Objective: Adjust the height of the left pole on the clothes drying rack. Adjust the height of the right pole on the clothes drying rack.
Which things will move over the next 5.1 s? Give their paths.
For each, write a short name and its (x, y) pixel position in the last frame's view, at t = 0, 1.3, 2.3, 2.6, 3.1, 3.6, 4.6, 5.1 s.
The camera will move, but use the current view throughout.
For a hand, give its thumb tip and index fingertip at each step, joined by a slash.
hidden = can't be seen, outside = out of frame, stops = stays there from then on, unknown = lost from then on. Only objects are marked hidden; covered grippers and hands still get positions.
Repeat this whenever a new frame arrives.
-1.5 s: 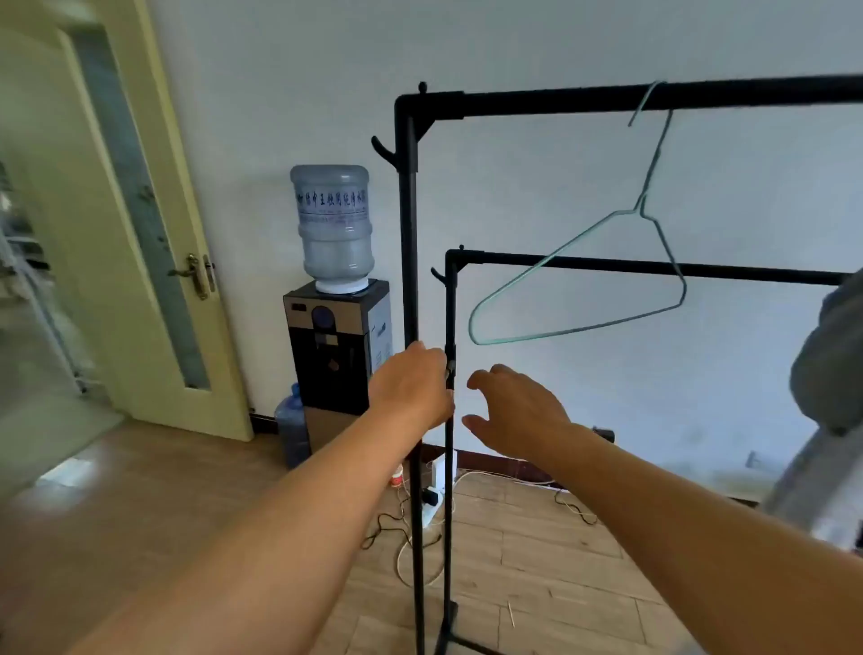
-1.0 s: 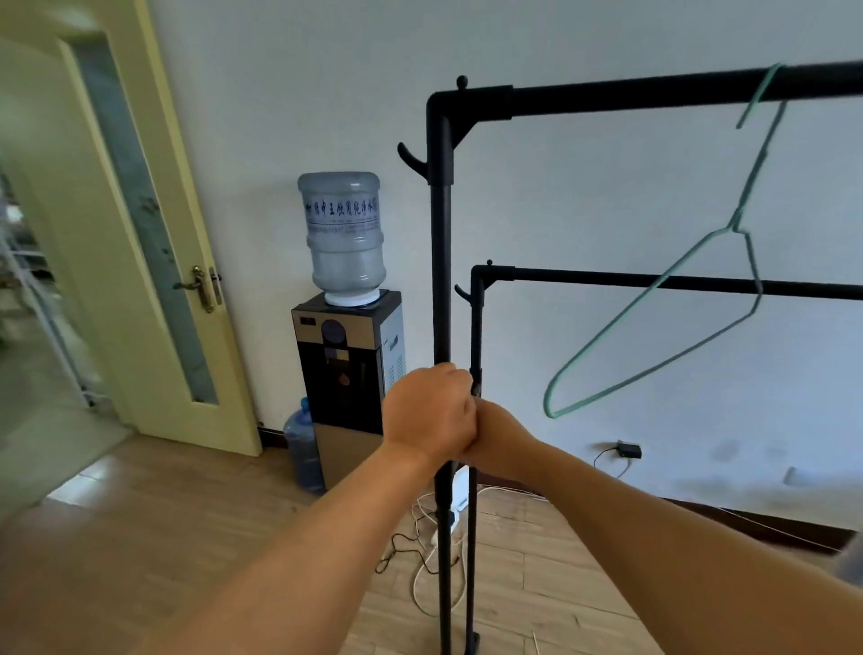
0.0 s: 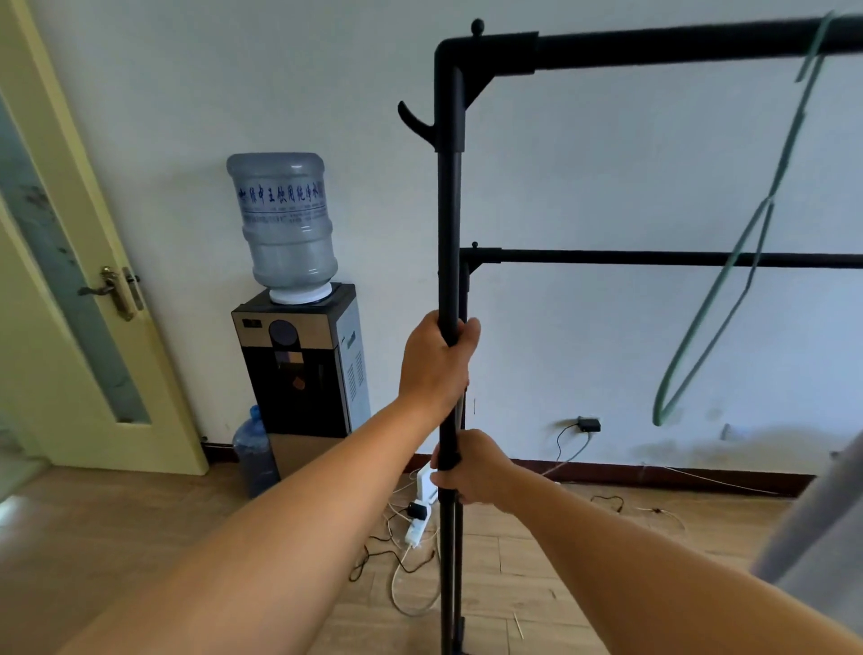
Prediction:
black metal clothes drying rack: (546, 258) (539, 245) (531, 198) (524, 196) (529, 198) (543, 197) (670, 198) (670, 198)
left hand: (474, 317)/(464, 333) (486, 232)/(482, 246) (480, 215)/(477, 222) (472, 215)/(469, 221) (474, 219)/(467, 221) (483, 223)/(466, 212) (643, 246)/(631, 249) (716, 266)/(705, 270)
right hand: (436, 477)/(434, 469) (460, 341)/(462, 336) (467, 289)/(468, 288) (458, 286)/(462, 281) (461, 284)/(463, 282) (477, 275)/(480, 271) (595, 308)/(598, 295) (658, 336)/(662, 316)

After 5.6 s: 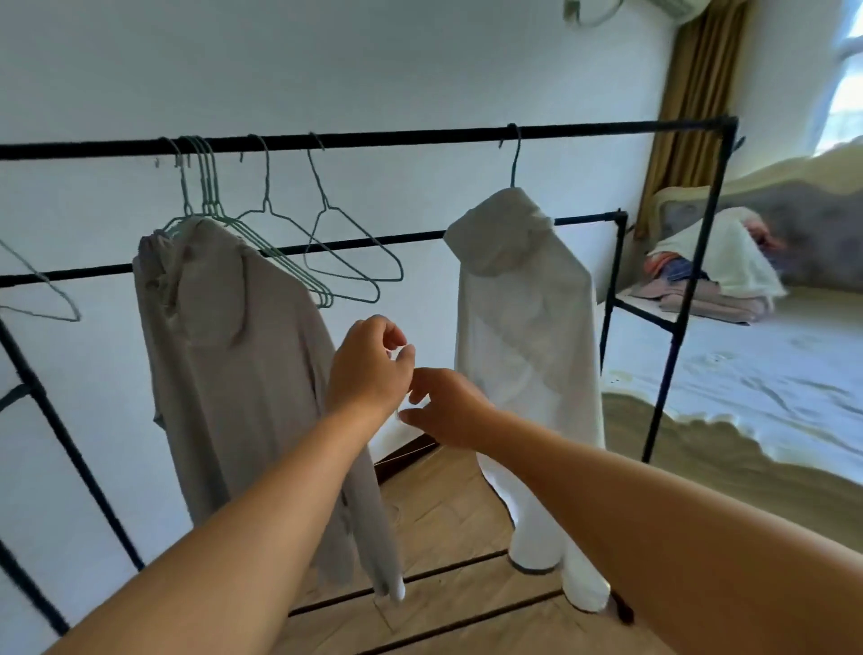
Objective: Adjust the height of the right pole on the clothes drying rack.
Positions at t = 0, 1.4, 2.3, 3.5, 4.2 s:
black metal clothes drying rack: (405, 240) (405, 240) (595, 250) (468, 234) (445, 235)
left hand: (408, 343)/(403, 341) (706, 305)/(691, 299) (653, 284)/(653, 276) (524, 251)/(525, 244) (499, 248)/(500, 242)
right hand: (397, 409)/(396, 389) (696, 345)/(701, 343) (632, 315)/(638, 316) (511, 275)/(516, 275) (489, 271)/(491, 273)

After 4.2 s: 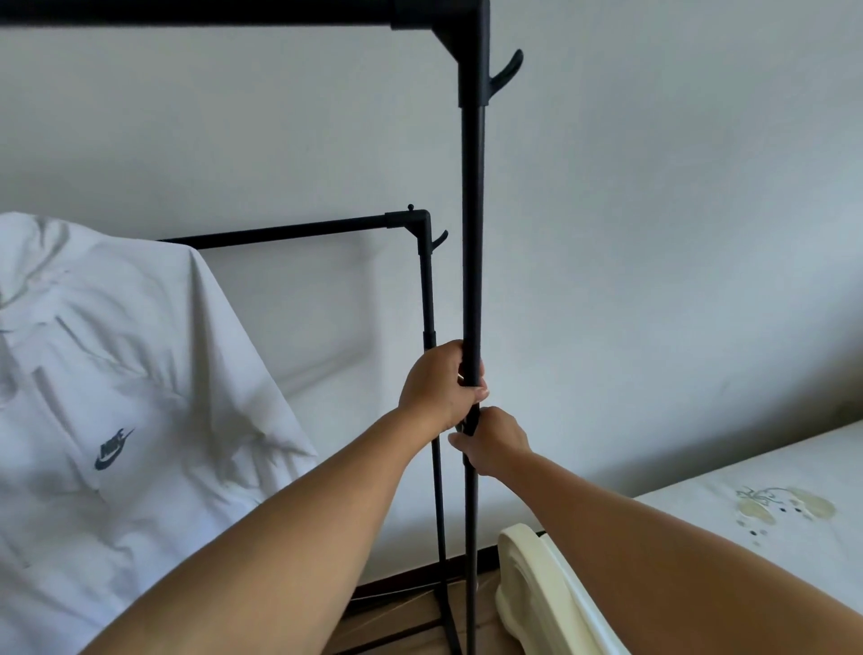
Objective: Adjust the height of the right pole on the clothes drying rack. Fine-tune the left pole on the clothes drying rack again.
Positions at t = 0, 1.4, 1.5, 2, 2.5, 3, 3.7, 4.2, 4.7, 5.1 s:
black metal clothes drying rack: (426, 284) (423, 283) (422, 286) (426, 289) (429, 291) (428, 288) (431, 289) (433, 290) (36, 249) (36, 249)
left hand: (482, 392)/(482, 377) (477, 382)/(475, 369) (476, 382)/(474, 369) (481, 385)/(476, 368) (481, 381)/(472, 363) (482, 379)/(470, 355) (486, 376)/(466, 355) (455, 361)/(445, 349) (300, 444)/(303, 440) (79, 602)/(93, 588)
right hand: (456, 433)/(467, 436) (456, 431)/(460, 426) (456, 430)/(457, 425) (465, 429)/(460, 426) (465, 415)/(458, 419) (461, 404)/(456, 412) (459, 415)/(461, 403) (460, 416)/(467, 407) (353, 494)/(355, 470) (155, 636)/(163, 608)

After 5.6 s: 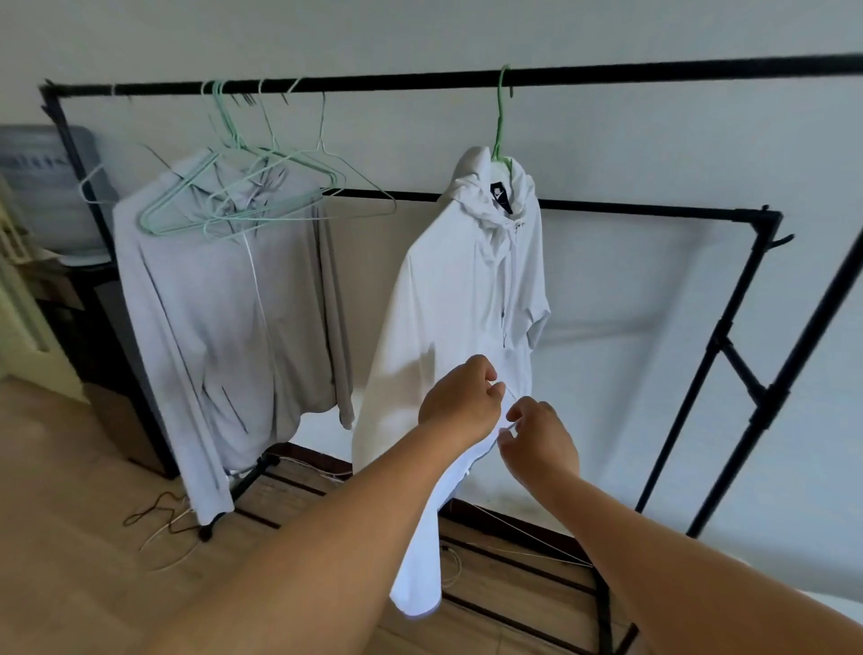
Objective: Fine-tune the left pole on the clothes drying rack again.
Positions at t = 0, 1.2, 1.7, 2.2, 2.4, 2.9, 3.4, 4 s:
black metal clothes drying rack: (405, 199) (405, 199) (405, 199) (405, 199) (405, 199) (176, 177) (193, 176) (175, 175)
left hand: (497, 378)/(492, 377) (113, 352)/(124, 348) (81, 314)/(83, 307) (92, 288)/(91, 283) (108, 277)/(109, 271) (117, 257)/(116, 242) (131, 249)/(132, 242) (127, 242)/(110, 232)
right hand: (508, 427)/(508, 419) (172, 383)/(176, 378) (101, 343)/(112, 334) (104, 315)/(114, 309) (121, 299)/(130, 293) (128, 286)/(137, 280) (141, 284)/(142, 280) (138, 273)/(145, 271)

